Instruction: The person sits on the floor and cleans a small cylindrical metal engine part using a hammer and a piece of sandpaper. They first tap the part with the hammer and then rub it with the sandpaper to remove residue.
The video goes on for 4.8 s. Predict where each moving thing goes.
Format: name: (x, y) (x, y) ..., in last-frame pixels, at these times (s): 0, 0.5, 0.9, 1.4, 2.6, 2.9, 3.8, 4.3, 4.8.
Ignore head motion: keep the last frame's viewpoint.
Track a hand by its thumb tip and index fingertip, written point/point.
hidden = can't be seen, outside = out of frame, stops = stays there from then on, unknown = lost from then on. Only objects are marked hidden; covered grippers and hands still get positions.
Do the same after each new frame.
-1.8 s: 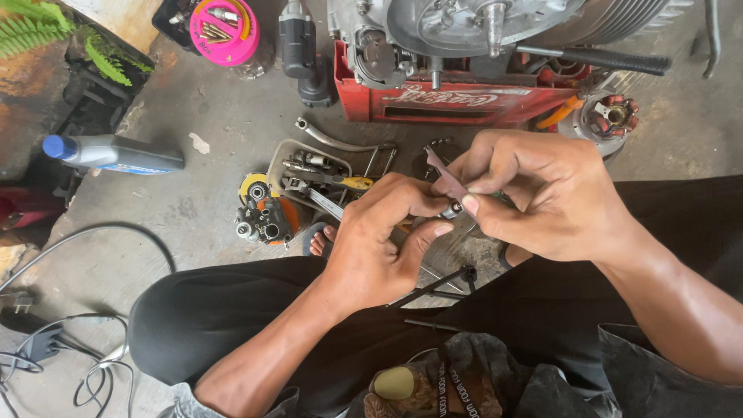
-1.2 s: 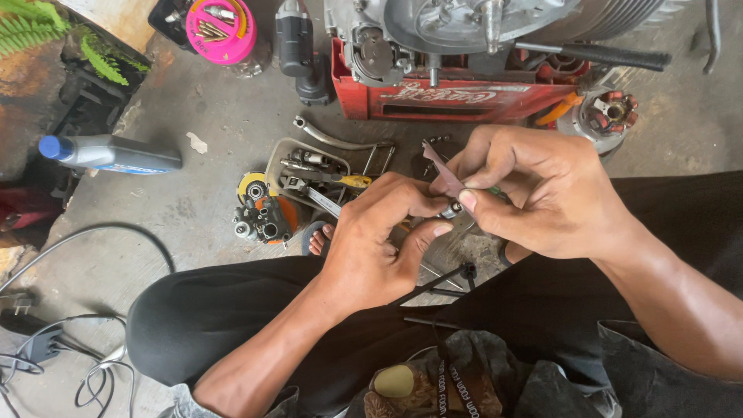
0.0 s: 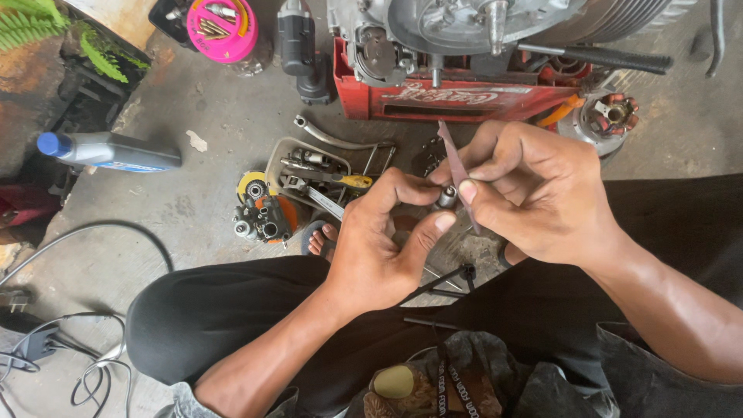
metal spark plug: (445, 199) (441, 196) (440, 195) (440, 200) (434, 205) (433, 207) (439, 208) (459, 229) (464, 234)
folded reddish sandpaper: (459, 174) (455, 172) (455, 175) (458, 173) (445, 170) (445, 172) (491, 158) (488, 168) (501, 183)
left hand: (448, 216)/(432, 208) (443, 214)/(426, 203) (445, 214)/(427, 200) (440, 217)/(430, 206) (436, 213)/(427, 211) (435, 213)/(428, 210) (429, 216)/(443, 195) (438, 232)/(461, 218) (449, 235)/(463, 227)
right hand: (463, 186)/(489, 193) (459, 185)/(489, 191) (454, 191)/(488, 196) (466, 187)/(473, 175) (461, 185)/(464, 174) (461, 182)/(465, 174) (502, 177)/(475, 176) (483, 208)/(481, 199) (511, 209)/(527, 144)

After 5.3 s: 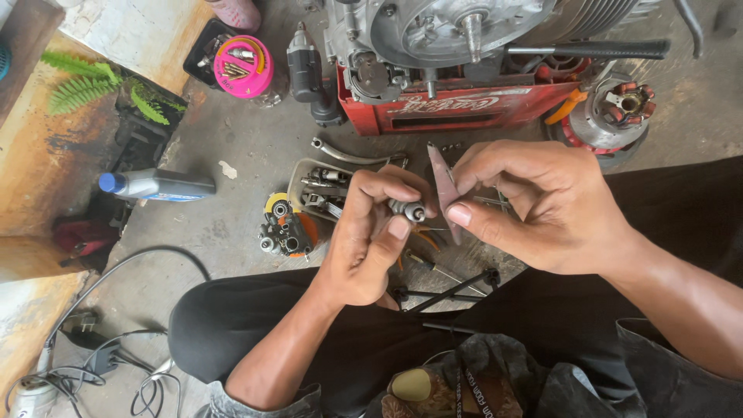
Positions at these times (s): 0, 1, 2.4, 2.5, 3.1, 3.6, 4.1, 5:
metal spark plug: (409, 210) (418, 229) (416, 224) (416, 226) (417, 226) (417, 226) (400, 214) (399, 219)
folded reddish sandpaper: (446, 190) (428, 216) (424, 213) (423, 214) (424, 208) (430, 202) (454, 205) (424, 226)
left hand: (400, 219)/(412, 203) (410, 234)/(415, 218) (407, 229)/(409, 215) (407, 231)/(403, 218) (409, 230)/(411, 216) (405, 230)/(411, 215) (396, 230)/(403, 206) (393, 230)/(405, 213)
right hand: (453, 216)/(455, 202) (433, 229)/(447, 225) (432, 221)/(445, 221) (433, 223)/(446, 226) (429, 217)/(445, 219) (433, 216)/(442, 210) (464, 201)/(466, 193) (442, 239)/(436, 234)

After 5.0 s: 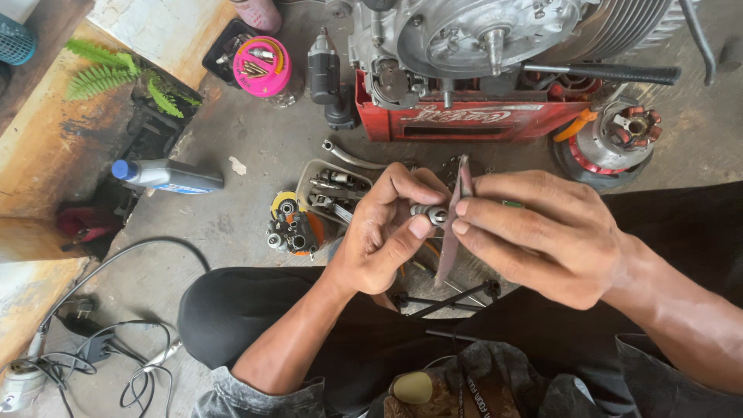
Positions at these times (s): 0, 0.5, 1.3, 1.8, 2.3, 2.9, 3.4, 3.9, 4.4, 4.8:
right hand: (470, 235)/(465, 230) (460, 232)/(463, 219) (456, 234)/(461, 231) (457, 228)/(469, 212) (456, 217)/(463, 222) (458, 236)/(454, 237) (464, 238)/(456, 237) (465, 239)/(455, 235) (473, 245)/(455, 235) (464, 227)/(461, 231)

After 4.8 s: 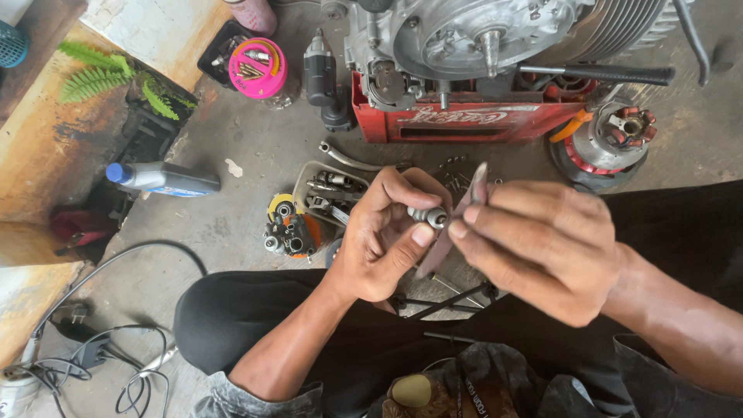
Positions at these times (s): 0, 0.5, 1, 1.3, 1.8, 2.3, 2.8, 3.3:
folded reddish sandpaper: (452, 222) (449, 234) (446, 237) (450, 229) (452, 224) (454, 220) (457, 216) (454, 221)
right hand: (460, 230)/(457, 235) (465, 246)/(455, 245) (467, 256)/(452, 250) (470, 253)/(454, 243) (456, 234)/(455, 235) (459, 229)/(457, 230) (457, 228)/(458, 228) (456, 232)/(454, 232)

